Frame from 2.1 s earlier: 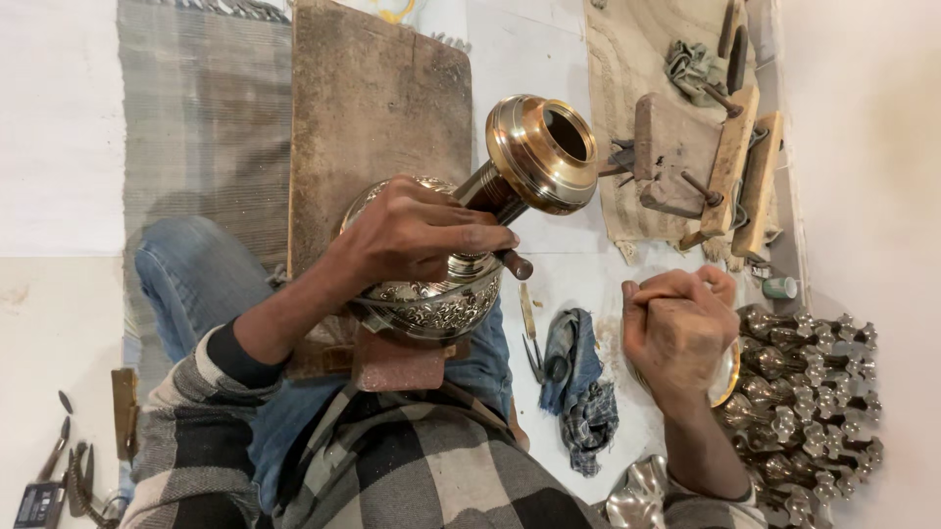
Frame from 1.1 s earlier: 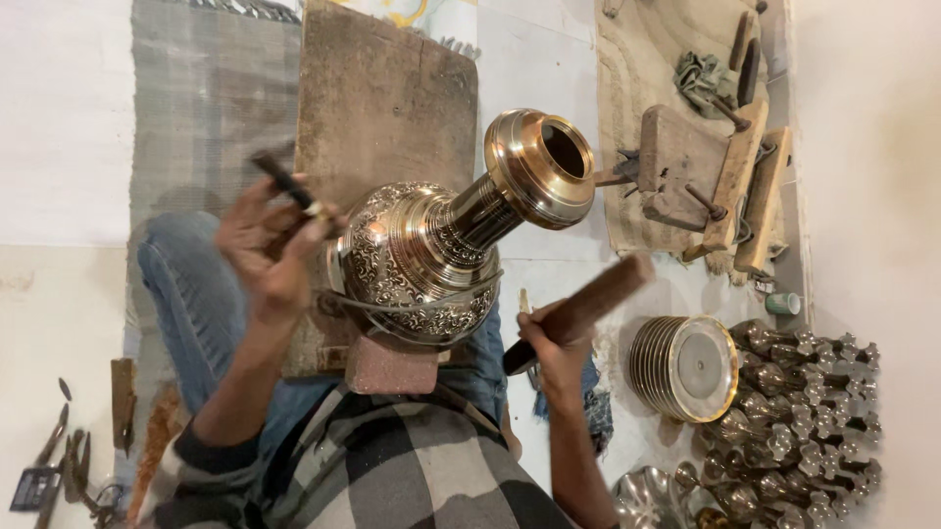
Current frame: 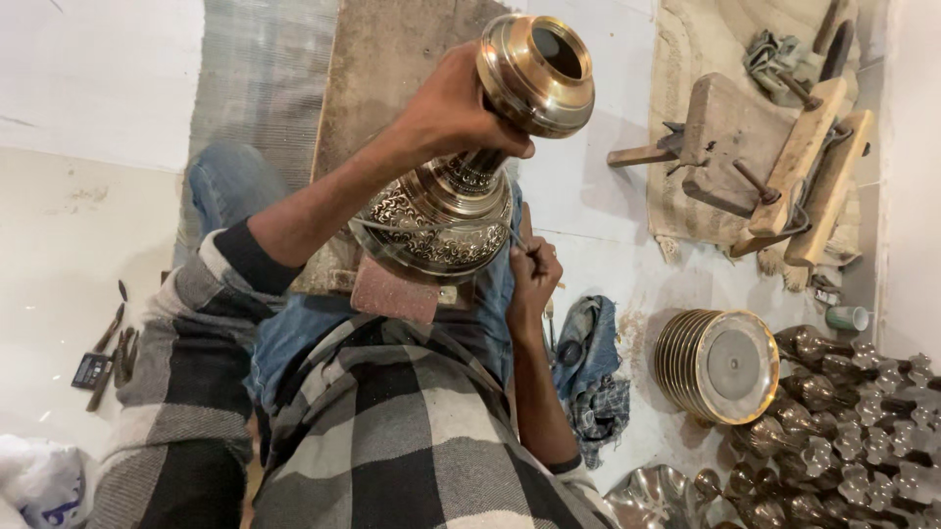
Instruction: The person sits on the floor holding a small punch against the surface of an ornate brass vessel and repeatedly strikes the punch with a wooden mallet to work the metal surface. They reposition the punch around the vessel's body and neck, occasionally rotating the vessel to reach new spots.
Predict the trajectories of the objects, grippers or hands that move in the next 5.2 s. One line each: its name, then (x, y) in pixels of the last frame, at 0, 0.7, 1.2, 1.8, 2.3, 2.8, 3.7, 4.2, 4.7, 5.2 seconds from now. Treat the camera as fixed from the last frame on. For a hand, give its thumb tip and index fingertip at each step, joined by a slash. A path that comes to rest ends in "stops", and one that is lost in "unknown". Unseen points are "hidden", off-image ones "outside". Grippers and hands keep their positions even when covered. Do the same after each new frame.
ornate brass vase: (463, 173) (442, 157) (427, 175) (419, 128) (405, 111) (287, 120) (319, 236) (307, 263) (392, 250) (415, 242)
small dark-handled punch: hidden hidden hidden hidden hidden outside (393, 181) (376, 213) hidden hidden
wooden stick mallet: (525, 228) (525, 297) stops
red brick: (394, 291) (387, 293) (374, 331) (377, 289) (404, 290) (445, 276) (405, 76) (444, 77) stops
thin gray cord loop: (426, 235) (367, 271) (330, 294) (326, 291) (341, 308) (366, 254) (410, 162) (444, 132) (348, 374) (351, 368)
left hand: (531, 151)/(537, 79) (538, 74)/(551, 49) (526, 79)/(539, 67) outside/(520, 2) outside (243, 74)/outside (295, 273)/(319, 140) (309, 315)/(333, 174) (407, 257)/(425, 125) (489, 244)/(498, 160)
right hand: (510, 225)/(511, 243) (359, 273)/(422, 222) (331, 281)/(386, 233) (335, 302)/(412, 215) (361, 313)/(452, 227) (400, 283)/(491, 217) (375, 96)/outside (441, 153)/(486, 78) (378, 406)/(368, 393) (368, 394)/(364, 384)

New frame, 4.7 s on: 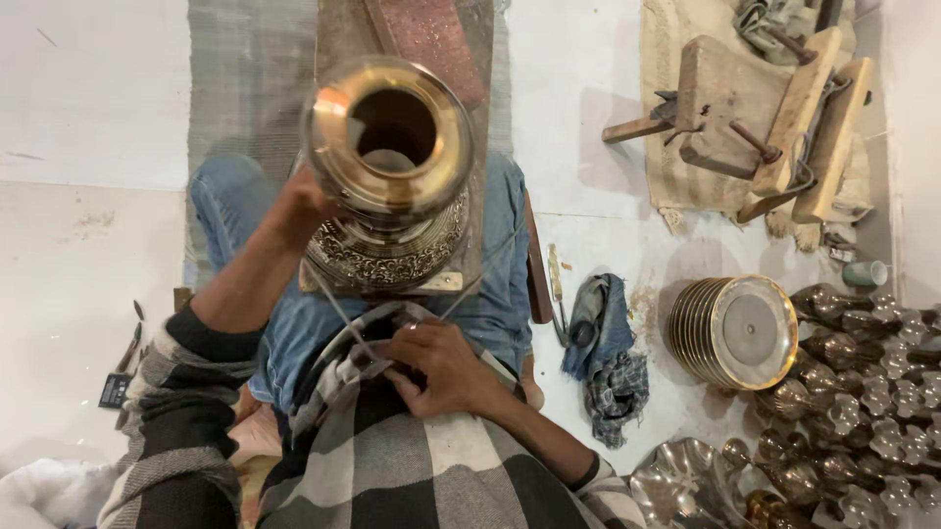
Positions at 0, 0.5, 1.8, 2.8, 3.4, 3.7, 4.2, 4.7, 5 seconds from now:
ornate brass vase: (391, 191) (415, 189) (416, 135) stops
small dark-handled punch: hidden hidden (246, 166) (503, 130) (520, 150) (515, 148) (491, 143) (520, 190) (506, 162)
wooden stick mallet: (537, 264) (537, 264) hidden (583, 192) (603, 143) (655, 125) (590, 122) (644, 162) (655, 178)
thin gray cord loop: (368, 347) (370, 339) (492, 220) stops
left hand: (405, 195)/(411, 62) (487, 181)/(488, 97) (270, 170)/(258, 108) (439, 182)/(493, 100) (455, 209)/(498, 122) (460, 197)/(491, 123) (444, 199)/(470, 110) (491, 198)/(492, 163) (467, 180)/(496, 135)
right hand: (397, 368)/(386, 355) (386, 355)/(381, 343) (496, 210)/(495, 194) (556, 252)/(553, 225) (629, 213)/(654, 144) (697, 195)/(713, 117) (691, 173)/(689, 96) (687, 203)/(717, 129) (662, 226)/(688, 167)

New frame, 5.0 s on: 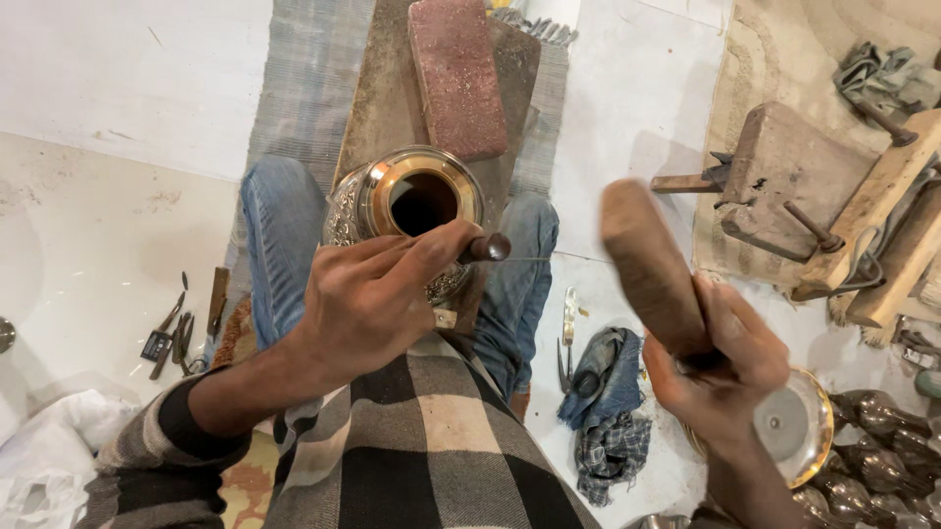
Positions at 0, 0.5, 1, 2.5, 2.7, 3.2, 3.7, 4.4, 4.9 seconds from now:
small dark-handled punch: (482, 248) (508, 248) (472, 235) (508, 253) (496, 239) (475, 270) (493, 245) (490, 253) (472, 311)
wooden stick mallet: (657, 276) (655, 263) (623, 241) (647, 290) (664, 275) (601, 301) (636, 295) (655, 304) (702, 374)
left hand: (443, 257)/(472, 224) (440, 259)/(490, 220) (434, 273)/(450, 207) (437, 263)/(487, 224) (434, 266)/(473, 212) (442, 273)/(455, 242) (434, 255)/(477, 213) (453, 282)/(472, 227) (441, 284)/(455, 265)
right hand: (653, 330)/(688, 279) (637, 337)/(667, 283) (670, 321)/(684, 237) (633, 334)/(657, 289) (643, 328)/(664, 278) (661, 341)/(682, 284) (615, 350)/(649, 296) (621, 345)/(644, 297) (641, 359)/(670, 335)

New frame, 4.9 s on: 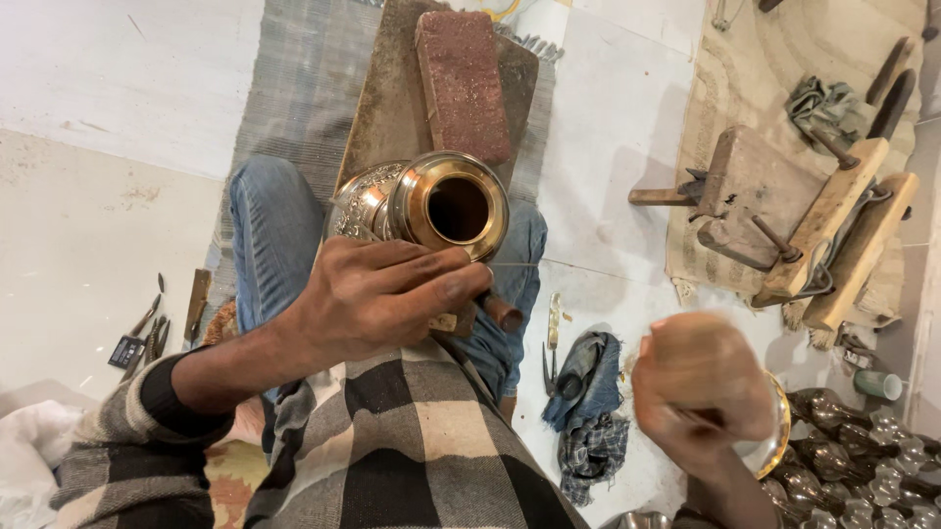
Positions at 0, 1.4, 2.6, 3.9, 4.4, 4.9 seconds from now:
small dark-handled punch: (494, 307) (499, 266) (510, 253) (526, 275) (518, 262) (528, 304)
wooden stick mallet: (703, 364) (612, 299) (647, 306) (668, 313) (646, 287) (658, 367)
left hand: (463, 281)/(480, 263) (463, 265)/(485, 241) (425, 240)/(504, 226) (448, 244)/(531, 247) (444, 252)/(509, 237) (470, 262)/(536, 277)
right hand: (643, 354)/(677, 329) (637, 356)/(699, 312) (624, 330)/(647, 313) (645, 310)/(651, 306) (665, 314)/(675, 299) (673, 331)/(698, 337)

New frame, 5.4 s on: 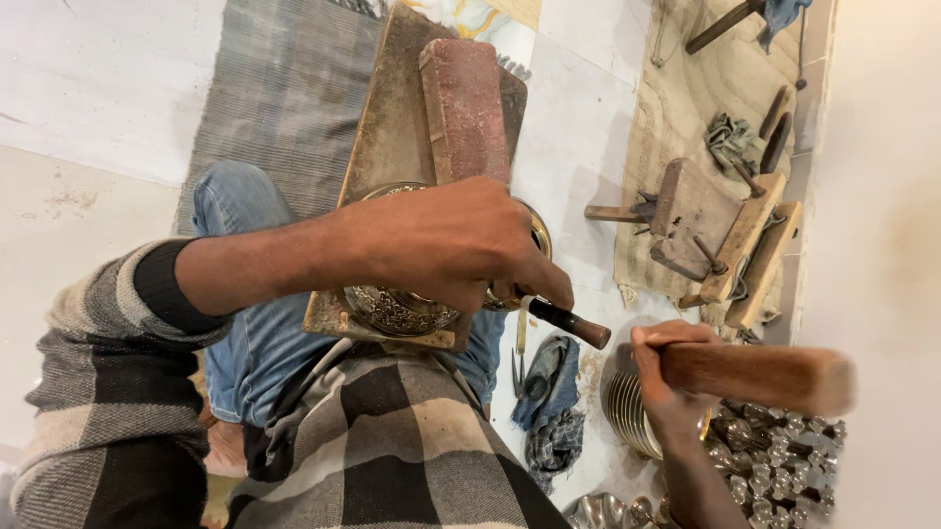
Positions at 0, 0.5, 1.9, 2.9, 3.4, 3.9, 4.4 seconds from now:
small dark-handled punch: (562, 319) (573, 301) (607, 325) (595, 331) (619, 346) (609, 344) (629, 331)
wooden stick mallet: (750, 375) (688, 342) (711, 374) (903, 497) (735, 374) (778, 423) (893, 435)
left hand: (504, 276)/(563, 297) (501, 258)/(574, 279) (537, 284)/(588, 301) (517, 270)/(606, 302) (560, 291)/(616, 327) (534, 297)/(598, 326) (542, 270)/(641, 310)
right hand: (636, 335)/(653, 333) (646, 333)/(657, 327) (686, 351)/(704, 347) (727, 354)/(754, 356) (686, 365)/(699, 377) (695, 370)/(718, 369) (778, 362)/(809, 367)

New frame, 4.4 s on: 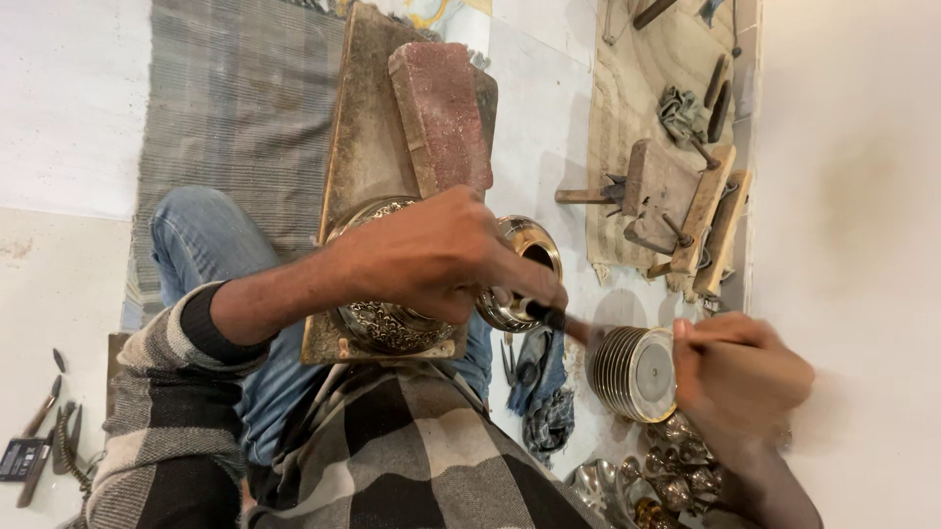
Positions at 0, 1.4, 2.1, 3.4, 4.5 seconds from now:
small dark-handled punch: (556, 319) (541, 319) (470, 230) (487, 293) (486, 296)
wooden stick mallet: (750, 375) (717, 377) (613, 284) (744, 270) (585, 289)
left hand: (482, 274)/(563, 302) (465, 280)/(541, 304) (475, 274)/(500, 236) (440, 309)/(478, 276) (445, 309)/(478, 281)
right hand: (673, 328)/(694, 331) (644, 350)/(654, 340) (565, 302)/(577, 290) (645, 317)/(655, 305) (638, 314)/(643, 304)

